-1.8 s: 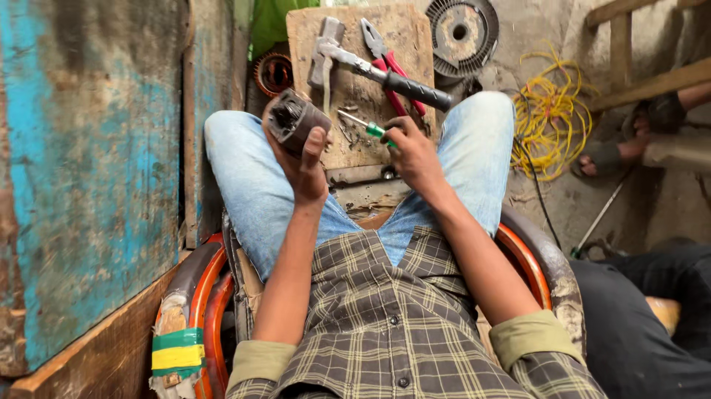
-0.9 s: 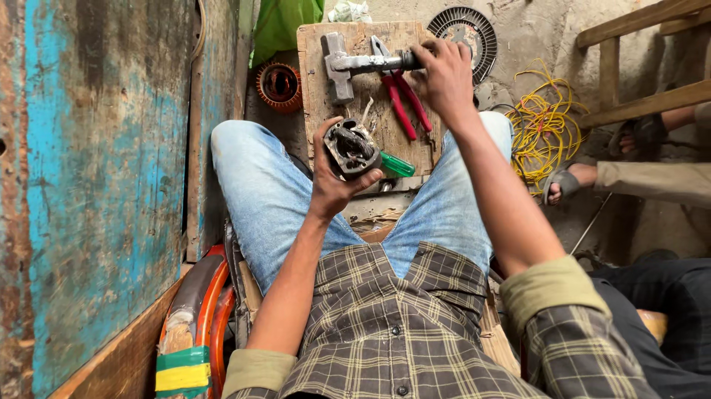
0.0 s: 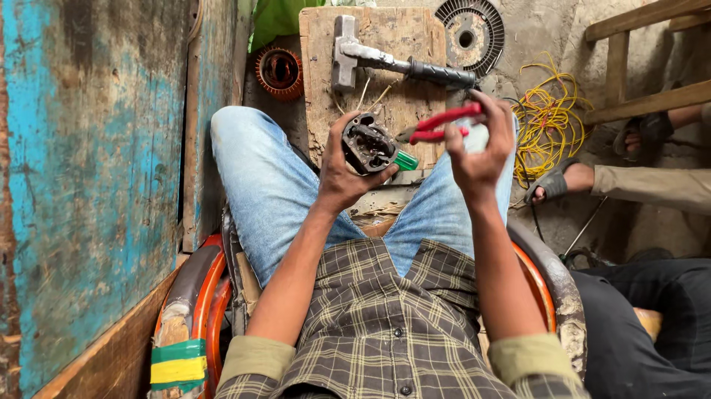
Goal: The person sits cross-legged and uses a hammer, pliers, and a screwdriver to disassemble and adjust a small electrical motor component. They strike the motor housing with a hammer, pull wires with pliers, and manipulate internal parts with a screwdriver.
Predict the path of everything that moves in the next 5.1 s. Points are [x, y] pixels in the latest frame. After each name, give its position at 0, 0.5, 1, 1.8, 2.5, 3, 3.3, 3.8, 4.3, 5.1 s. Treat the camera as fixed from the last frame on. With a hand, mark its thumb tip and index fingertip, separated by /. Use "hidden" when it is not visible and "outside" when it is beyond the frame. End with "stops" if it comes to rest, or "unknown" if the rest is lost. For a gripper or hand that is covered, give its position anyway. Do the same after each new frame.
small dark motor stator: [368, 145] [374, 150] [381, 158] [379, 162] [388, 166] [388, 161] [392, 168] stops
red-handled pliers: [433, 129] [460, 143] [449, 170] [418, 168] [428, 159] [438, 167] [445, 156] [474, 159] [553, 218] [565, 227]
left hand: [400, 174]/[356, 113] [402, 174]/[365, 120] [404, 185]/[375, 128] [404, 189]/[376, 131] [407, 194]/[384, 132] [409, 189]/[381, 128] [410, 191]/[380, 128] [412, 194]/[384, 132] [411, 194]/[383, 129] [416, 197]/[388, 131]
right hand: [447, 126]/[472, 95] [559, 129]/[529, 143] [523, 190]/[487, 174] [439, 190]/[433, 188] [448, 189]/[435, 174] [540, 196]/[507, 181] [510, 158]/[484, 143] [517, 186]/[481, 179] [539, 205]/[521, 195] [576, 236]/[559, 240]

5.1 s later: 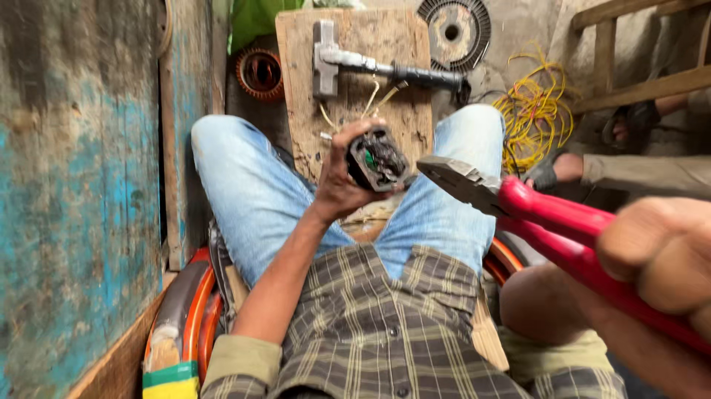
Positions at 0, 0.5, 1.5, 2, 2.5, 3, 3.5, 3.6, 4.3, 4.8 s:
small dark motor stator: [378, 160] [373, 164] [360, 143] [360, 143] [369, 138] [366, 148] [368, 143] [366, 150] [374, 140] [369, 137]
red-handled pliers: [544, 224] [453, 171] [456, 181] [485, 191] [542, 213] [449, 176] [462, 165] [522, 209] [480, 172] [502, 213]
left hand: [401, 191]/[367, 125] [402, 193]/[374, 132] [391, 176]/[336, 95] [391, 180]/[341, 108] [396, 176]/[350, 93] [397, 182]/[359, 95] [399, 185]/[357, 98] [399, 182]/[356, 90] [395, 184]/[366, 97] [392, 166]/[364, 88]
right hand: [557, 229]/[541, 234] [536, 204]/[522, 204] [538, 210]/[517, 210] [537, 230]/[520, 226] [542, 219]/[524, 210] [519, 207]/[509, 199] [511, 207]/[495, 200] [514, 211]/[491, 205] [511, 196]/[483, 197] [477, 198]/[472, 206]

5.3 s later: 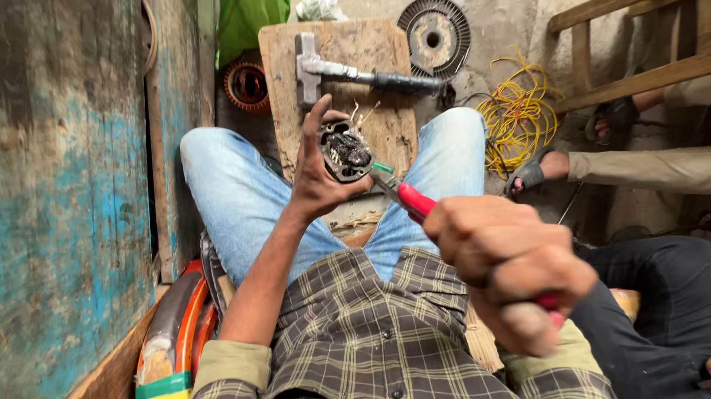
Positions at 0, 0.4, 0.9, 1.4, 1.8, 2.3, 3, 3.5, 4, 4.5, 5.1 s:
small dark motor stator: [345, 152] [349, 152] [341, 165] [335, 166] [333, 163] [315, 153] [345, 178] [366, 177] [319, 135] [322, 134] [317, 129]
green-handled screwdriver: [378, 166] [378, 166] [378, 166] [378, 166] [378, 166] [378, 166] [378, 166] [355, 159] [343, 155] [374, 147] [349, 137]
red-handled pliers: [424, 207] [449, 219] [477, 187] [463, 159] [449, 146] [421, 100] [369, 103] stops
left hand: [374, 178]/[325, 98] [379, 184]/[335, 105] [376, 188]/[323, 122] [367, 194]/[352, 165] [370, 188]/[351, 159] [356, 172]/[295, 120] [383, 198]/[325, 152] [367, 209]/[354, 151] [338, 149]/[304, 119] [334, 150]/[320, 111] [333, 145]/[318, 108]
right hand: [517, 316]/[503, 288] [552, 304]/[523, 282] [649, 213]/[597, 217] [564, 111]/[530, 132] [542, 110]/[509, 123] [493, 88]/[477, 81] [367, 190]/[380, 143] [361, 198]/[353, 133] [366, 169]/[367, 142] [400, 167]/[395, 143] [377, 146]/[367, 121]

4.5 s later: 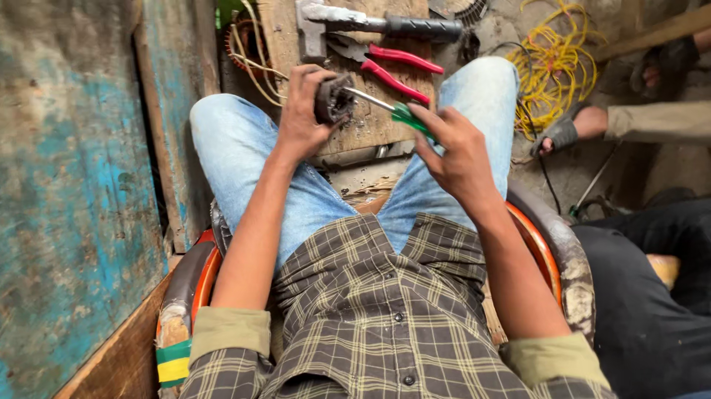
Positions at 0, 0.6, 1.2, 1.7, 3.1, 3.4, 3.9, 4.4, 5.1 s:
green-handled screwdriver: [396, 111] [371, 96] [350, 59] [361, 77] [355, 104] [357, 103] [349, 110] [351, 121] [358, 100]
left hand: [345, 117]/[331, 74] [344, 112]/[328, 71] [338, 119]/[331, 76] [337, 114]/[329, 76] [344, 123]/[340, 84] [331, 116]/[340, 79] [347, 121]/[332, 82] [337, 117]/[334, 86] [340, 109]/[333, 73]
right hand: [417, 137]/[413, 109] [393, 112]/[384, 83] [361, 45]/[362, 34] [371, 87]/[373, 73] [357, 114]/[385, 116] [360, 113]/[387, 117] [353, 117]/[364, 140] [364, 124]/[358, 146] [358, 113]/[383, 118]

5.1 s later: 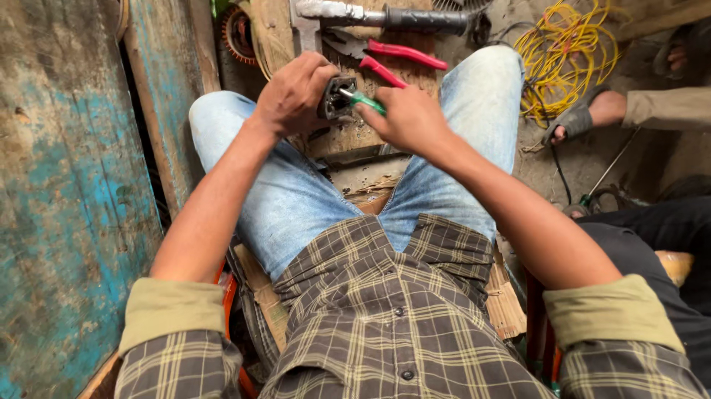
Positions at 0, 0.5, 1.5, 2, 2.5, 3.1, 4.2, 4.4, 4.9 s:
small dark motor stator: [337, 98] [328, 104] [325, 98] [328, 104] [385, 136] [344, 135] [331, 135] [333, 135] [336, 143]
green-handled screwdriver: [357, 98] [360, 116] [376, 120] [368, 113] [356, 127] stops
red-handled pliers: [380, 58] [380, 58] [380, 58] [380, 58] [380, 58] [380, 58] [377, 157] [371, 147] [389, 149]
left hand: [339, 108]/[332, 72] [347, 124]/[326, 76] [346, 119]/[321, 75] [362, 118]/[309, 89] [409, 171]/[365, 114] [303, 108]/[337, 99] [295, 92]/[328, 106] [305, 98]/[336, 111] [302, 103]/[330, 109]
right hand: [357, 111]/[381, 115] [361, 129]/[380, 143] [386, 134]/[390, 136] [371, 138]/[377, 111] [384, 157]/[391, 91] [354, 123]/[345, 87] [385, 182]/[388, 143] [382, 169]/[385, 132] [392, 169]/[394, 137]

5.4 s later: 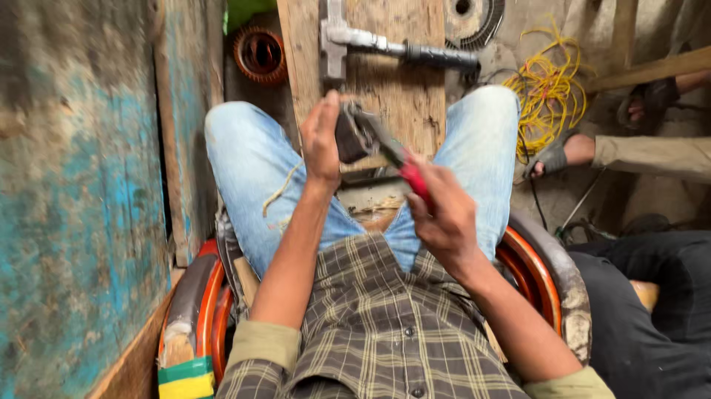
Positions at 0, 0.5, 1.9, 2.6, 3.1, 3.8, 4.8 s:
small dark motor stator: [354, 132] [356, 123] [366, 136] [366, 144] [368, 146] stops
red-handled pliers: [408, 168] [412, 118] [441, 179] [467, 195] [426, 167] [463, 204] [453, 155]
left hand: [328, 96]/[348, 100] [327, 95]/[352, 93] [339, 109]/[367, 105] [343, 111]/[367, 106] [350, 116]/[369, 110] [349, 116]/[367, 108] [361, 128]/[377, 114]
right hand: [410, 182]/[420, 150] [426, 152]/[423, 132] [416, 165]/[408, 155] [470, 222]/[466, 205] [417, 175]/[422, 174] [492, 259]/[462, 224] [471, 167]/[439, 150]

